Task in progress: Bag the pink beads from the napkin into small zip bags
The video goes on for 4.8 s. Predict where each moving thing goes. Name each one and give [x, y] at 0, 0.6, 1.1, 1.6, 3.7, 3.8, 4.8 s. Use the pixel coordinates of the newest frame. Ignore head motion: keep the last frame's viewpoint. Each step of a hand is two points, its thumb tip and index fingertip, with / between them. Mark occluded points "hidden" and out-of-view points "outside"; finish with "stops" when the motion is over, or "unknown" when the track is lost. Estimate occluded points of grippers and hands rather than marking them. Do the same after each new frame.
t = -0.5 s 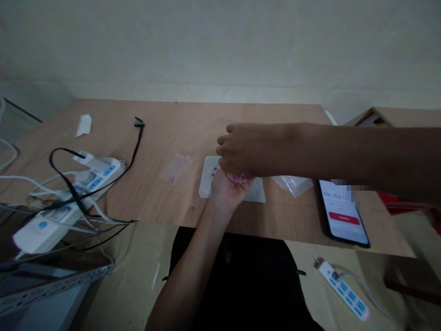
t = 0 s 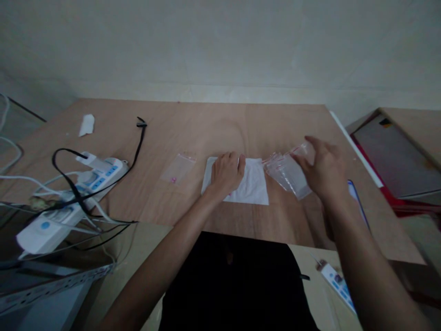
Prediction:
small clear zip bag: [178, 169] [178, 169] [185, 162] [207, 121] [240, 174] [242, 167] hidden
left hand: [241, 156]/[238, 166] [223, 150]/[219, 158] [185, 154]/[184, 164] [198, 127]/[194, 143] [237, 162]/[239, 160] [233, 161]/[237, 162] [235, 159]/[233, 164]
right hand: [289, 151]/[303, 135] [278, 170]/[288, 156] [288, 166]/[299, 150] [253, 127]/[243, 142] [223, 141]/[236, 152] [228, 130]/[238, 142] [270, 179]/[290, 162]

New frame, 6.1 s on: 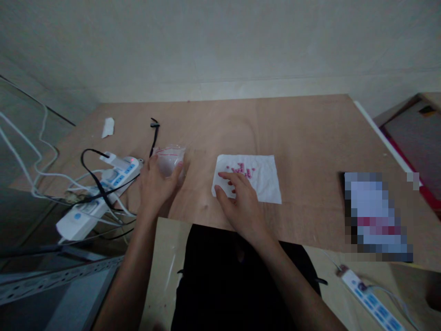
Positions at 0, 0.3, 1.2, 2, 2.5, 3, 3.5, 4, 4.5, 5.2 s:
small clear zip bag: hidden hidden [228, 223] [233, 237] [225, 222] [219, 215] [223, 212] [225, 211] [236, 203] [238, 203]
left hand: [179, 165]/[160, 156] [170, 163]/[171, 165] [232, 202]/[229, 213] [241, 218]/[229, 230] [239, 221]/[234, 213] [236, 215]/[224, 205] [239, 210]/[229, 202] [241, 213]/[232, 206] [251, 206]/[240, 196] [257, 213]/[243, 187]
right hand: [217, 187]/[215, 175] [224, 190]/[219, 182] [245, 206]/[241, 198] [245, 243]/[238, 233] [240, 206]/[238, 208] [239, 193]/[237, 193] [250, 177]/[251, 175] [250, 171]/[248, 174] [241, 196]/[242, 200] [252, 199]/[252, 205]

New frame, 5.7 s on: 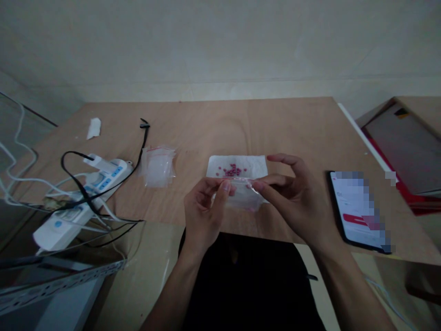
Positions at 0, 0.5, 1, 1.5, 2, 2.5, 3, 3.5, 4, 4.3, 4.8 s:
small clear zip bag: [243, 194] [246, 188] [251, 193] [293, 176] stops
small clear zip bag: hidden hidden hidden hidden [204, 188] [237, 216] [226, 208] [200, 206] [204, 199] [215, 194] [227, 188]
left hand: [230, 182]/[230, 190] [252, 180]/[244, 186] [252, 184]/[254, 194] [151, 162]/[146, 164] [181, 197]/[196, 202] [230, 206]/[230, 229] [238, 232]/[223, 169] [216, 205]/[208, 199] [222, 196]/[213, 189] [225, 193]/[217, 187] [236, 190]/[225, 184]
right hand: [252, 186]/[264, 161] [251, 181]/[251, 182] [257, 183]/[250, 191] [298, 155]/[317, 141] [239, 185]/[235, 168] [254, 201]/[261, 201] [230, 218]/[227, 204] [240, 169]/[233, 171] [242, 165]/[237, 170] [243, 167]/[238, 172] [257, 172]/[251, 176]

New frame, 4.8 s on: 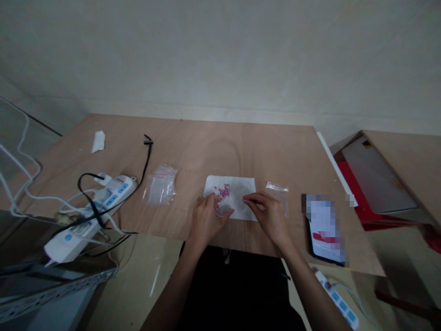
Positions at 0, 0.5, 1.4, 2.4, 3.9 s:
small clear zip bag: [221, 208] [220, 210] [235, 221] stops
left hand: [229, 209]/[220, 203] [228, 209]/[222, 199] [226, 207]/[226, 210] [233, 217]/[233, 221] [231, 217]/[231, 219]
right hand: [246, 198]/[241, 201] [218, 205]/[206, 210] [243, 204]/[244, 196] [237, 219]/[237, 223] [243, 218]/[241, 220]

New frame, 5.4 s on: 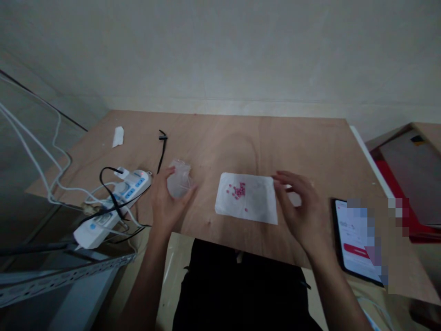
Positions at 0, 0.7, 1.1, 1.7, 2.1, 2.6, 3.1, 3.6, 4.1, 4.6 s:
small clear zip bag: hidden [210, 213] [213, 215] [217, 217] [228, 214] [245, 216] [255, 214] [257, 221] [260, 227] [303, 201]
left hand: [195, 186]/[176, 171] [223, 215]/[215, 202] [225, 217]/[217, 202] [227, 220]/[221, 203] [238, 217]/[232, 196] [236, 206]/[236, 205] [244, 208]/[243, 208] [253, 209]/[252, 210] [257, 214]/[260, 221] [188, 173]/[169, 171]
right hand: [276, 184]/[271, 178] [243, 208]/[241, 211] [247, 206]/[247, 208] [238, 195]/[232, 199] [228, 209]/[221, 212] [251, 211]/[249, 212] [267, 207]/[273, 186] [256, 213]/[258, 218] [265, 215]/[259, 222] [314, 181]/[321, 175]

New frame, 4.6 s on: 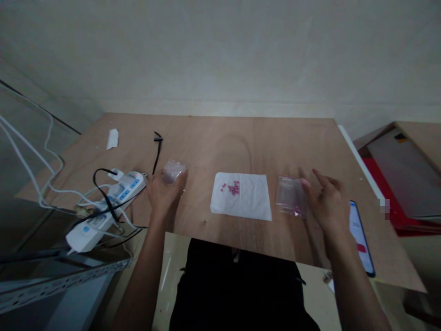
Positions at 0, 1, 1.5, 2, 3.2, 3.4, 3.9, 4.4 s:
small clear zip bag: hidden [210, 200] [223, 222] [213, 230] [225, 212] [232, 208] [237, 210] [239, 217]
left hand: [183, 173]/[164, 172] [217, 207]/[207, 189] [226, 228]/[229, 203] [230, 231]/[220, 223] [242, 222]/[229, 195] [226, 205]/[224, 204] [228, 204]/[227, 207] [236, 209]/[236, 212]
right hand: [305, 178]/[312, 172] [220, 198]/[223, 194] [217, 233]/[219, 225] [239, 183]/[231, 185] [234, 212]/[233, 215] [241, 205]/[239, 205] [244, 206]/[247, 190] [242, 211]/[242, 211]

